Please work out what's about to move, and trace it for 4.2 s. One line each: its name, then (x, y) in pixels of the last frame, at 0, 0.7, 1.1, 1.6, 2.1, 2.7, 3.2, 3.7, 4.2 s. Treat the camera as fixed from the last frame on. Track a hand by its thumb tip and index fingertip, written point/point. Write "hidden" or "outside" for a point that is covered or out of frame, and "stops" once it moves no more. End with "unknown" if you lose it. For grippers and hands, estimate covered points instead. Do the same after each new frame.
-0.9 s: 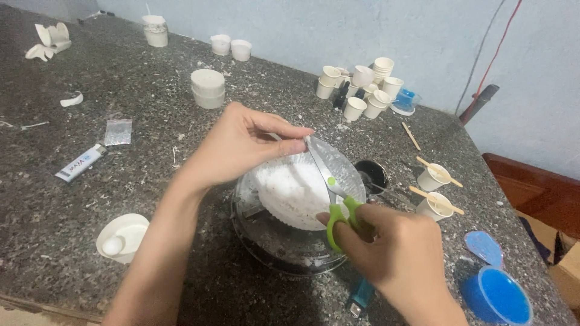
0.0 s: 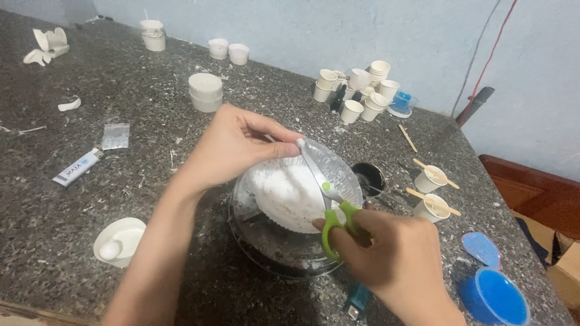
right hand: (323, 226)/(365, 259) (324, 226)/(366, 254) (332, 222)/(368, 252) (324, 224)/(361, 256) (329, 227)/(359, 253) (327, 225)/(352, 249) (324, 224)/(335, 238) (329, 222)/(365, 256) (331, 223)/(334, 236)

